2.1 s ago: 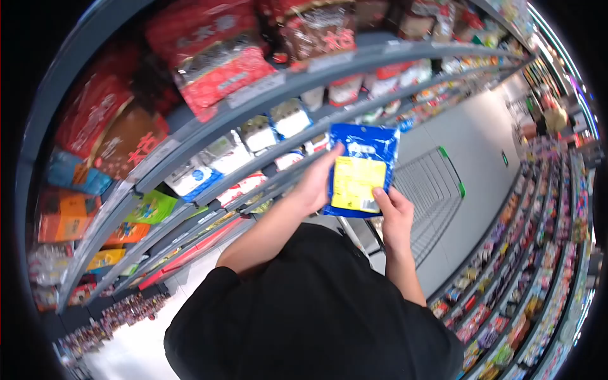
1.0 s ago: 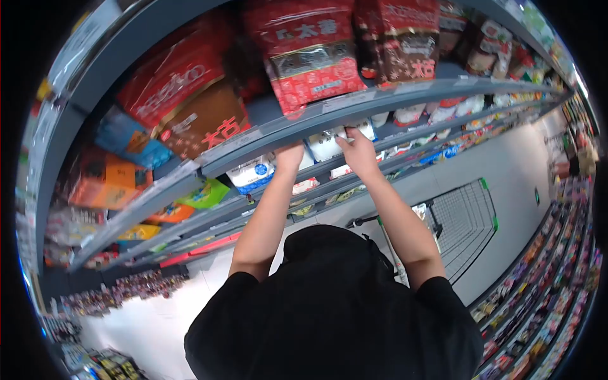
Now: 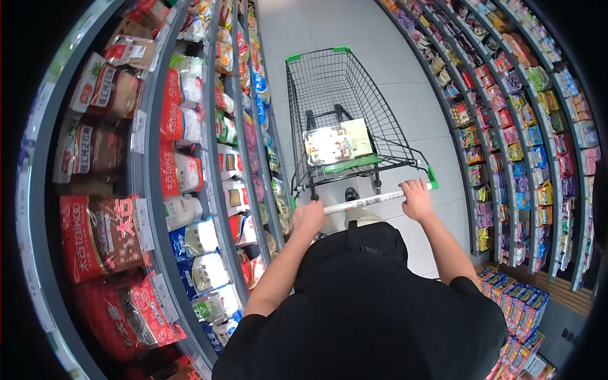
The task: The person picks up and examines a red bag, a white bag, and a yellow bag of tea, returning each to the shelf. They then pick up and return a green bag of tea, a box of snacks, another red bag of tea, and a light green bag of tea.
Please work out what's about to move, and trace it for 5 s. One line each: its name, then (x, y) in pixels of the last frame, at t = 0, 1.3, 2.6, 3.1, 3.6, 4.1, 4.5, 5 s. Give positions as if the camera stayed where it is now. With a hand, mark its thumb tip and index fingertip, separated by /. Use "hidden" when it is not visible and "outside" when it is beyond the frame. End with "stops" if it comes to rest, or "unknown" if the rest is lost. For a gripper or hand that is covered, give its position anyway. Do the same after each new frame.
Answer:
wire shopping cart with green trim: (334, 122) (331, 54) (307, 28) (307, 31) (303, 17) (308, 25) (321, 47) (352, 91)
light green tea pouch: (357, 138) (357, 138) (329, 63) (326, 61) (325, 35) (336, 29) (352, 60) (396, 125)
left hand: (325, 216)/(319, 207) (297, 123)/(294, 126) (287, 66)/(284, 65) (286, 64)/(282, 61) (286, 69)/(284, 70) (290, 84)/(287, 87) (305, 124)/(300, 125) (333, 187)/(326, 188)
right hand: (408, 199)/(401, 186) (374, 112)/(375, 114) (329, 66)/(341, 66) (325, 63)/(331, 64) (325, 39)/(328, 41) (336, 36)/(337, 38) (351, 66)/(350, 67) (395, 130)/(391, 128)

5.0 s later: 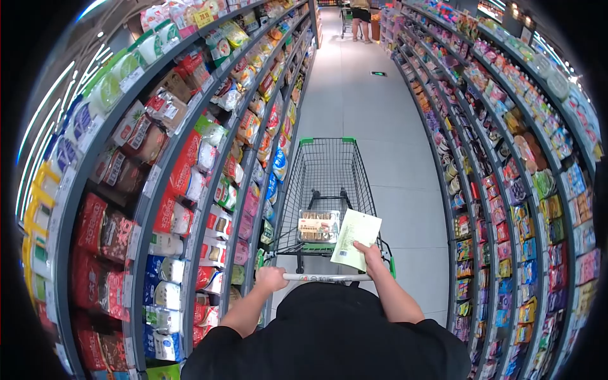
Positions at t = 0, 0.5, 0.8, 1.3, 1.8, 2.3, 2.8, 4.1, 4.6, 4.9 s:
wire shopping cart with green trim: (328, 199) (302, 278) (285, 329) outside outside outside outside outside outside outside
light green tea pouch: (356, 239) (350, 304) (341, 346) outside outside outside outside outside stops
left hand: (286, 277)/(282, 276) (275, 337)/(273, 332) (266, 369)/(265, 365) outside outside outside unknown
right hand: (355, 243)/(355, 240) (349, 308)/(351, 299) (340, 349)/(341, 340) outside outside outside outside outside outside outside

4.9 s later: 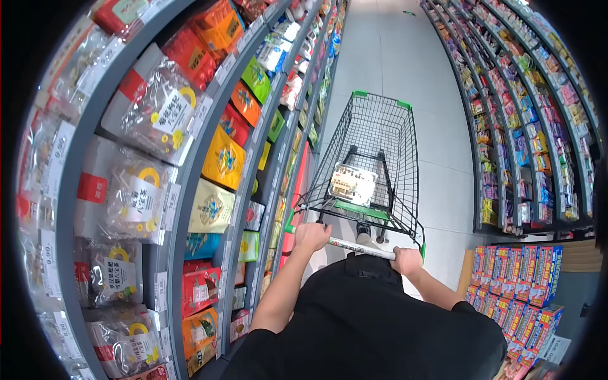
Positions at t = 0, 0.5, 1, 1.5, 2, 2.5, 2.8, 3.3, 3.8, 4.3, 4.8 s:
wire shopping cart with green trim: (367, 161) (380, 123) (391, 90) (394, 79) (411, 100) (421, 137) (420, 178) (416, 256) (414, 327) (397, 365) (395, 354)
left hand: (331, 226)/(320, 234) (338, 169)/(331, 169) (353, 125)/(345, 131) (363, 115)/(355, 120) (380, 144)/(371, 150) (387, 191)/(378, 199) (389, 234)/(378, 241) (380, 311)/(372, 315) (378, 363)/(365, 363) outside outside
right hand: (394, 259)/(398, 255) (410, 199)/(411, 198) (418, 152)/(419, 153) (423, 141)/(425, 142) (442, 165)/(443, 165) (451, 212)/(450, 209) (448, 253)/(450, 249) (434, 325)/(438, 318) (421, 373)/(424, 366) outside (398, 354)/(399, 354)

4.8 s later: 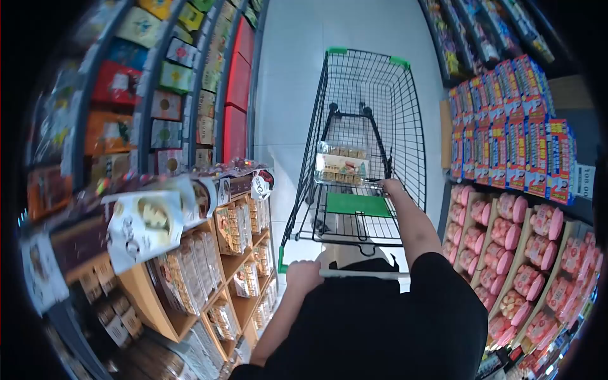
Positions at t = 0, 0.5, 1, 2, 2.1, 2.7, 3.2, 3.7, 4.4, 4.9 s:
wire shopping cart with green trim: (359, 147) (357, 148) (349, 140) (288, 230) stops
clear plastic box of snacks: (342, 165) (341, 146) (338, 149) (251, 361) (231, 371) outside outside outside (128, 327) (126, 325)
left hand: (319, 276)/(316, 272) (317, 268)/(312, 272) (310, 265)/(306, 269) (198, 278)/(205, 235) (201, 298)/(212, 255) (216, 329)/(185, 297) (161, 329)/(141, 317) (173, 360)/(156, 360) (150, 341)/(150, 343) (213, 334)/(200, 334)
right hand: (377, 182)/(378, 183) (353, 164)/(351, 164) (347, 166)/(350, 164) (360, 268)/(323, 232) (337, 276)/(306, 240) (287, 346)/(265, 291) (257, 354)/outside (199, 352)/(156, 340) (120, 299)/(102, 288) (235, 303)/(215, 297)

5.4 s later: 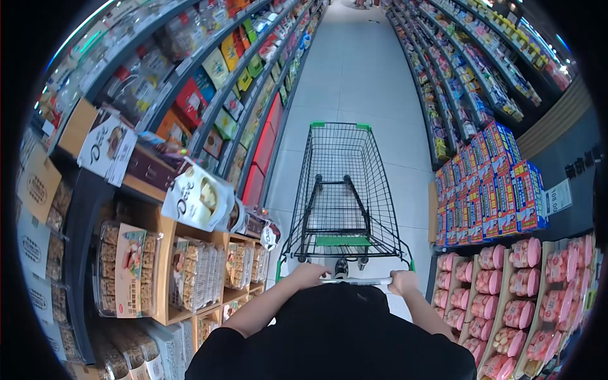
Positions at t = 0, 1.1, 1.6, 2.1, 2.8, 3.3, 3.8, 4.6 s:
wire shopping cart with green trim: (342, 193) (328, 110) (325, 83) (319, 76) (311, 76) (287, 35) stops
red tea pouch: (191, 101) (191, 101) (191, 101) (191, 101) (200, 96) (241, 62) (262, 56) (257, 61)
left hand: (329, 286)/(330, 271) (307, 150)/(301, 151) (304, 124)/(302, 124) (199, 102)/(180, 119) (198, 101)/(194, 99) (239, 58)/(236, 59) (230, 54)/(241, 54) (244, 44)/(249, 47)
right hand: (393, 283)/(395, 277) (373, 157)/(375, 157) (342, 125)/(345, 123) (320, 116)/(328, 116) (319, 112)/(323, 112) (263, 52)/(258, 52) (271, 48)/(261, 56) (277, 54)/(272, 55)

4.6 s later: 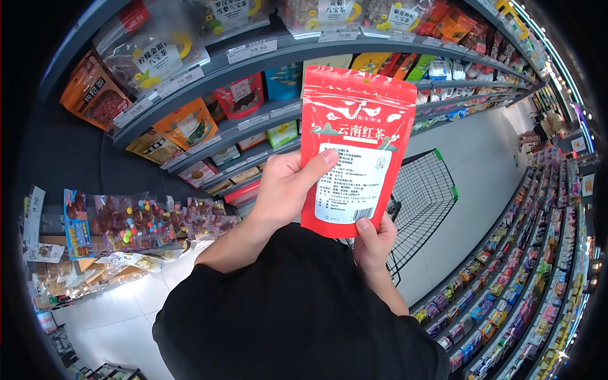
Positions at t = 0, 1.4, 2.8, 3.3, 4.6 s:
wire shopping cart with green trim: (413, 204) (412, 199) (437, 170) (451, 163) (452, 156)
light green tea pouch: (328, 64) (328, 64) (328, 64) (328, 64) (326, 77)
red tea pouch: (353, 152) (386, 225) (421, 191) stops
left hand: (330, 154)/(340, 157) (341, 219)/(342, 215) (395, 180)/(397, 174) (405, 174)/(406, 170) (322, 75)/(310, 75)
right hand: (359, 219)/(358, 200) (387, 237)/(387, 239) (416, 233)/(419, 235) (416, 200)/(419, 196) (409, 175)/(414, 176)

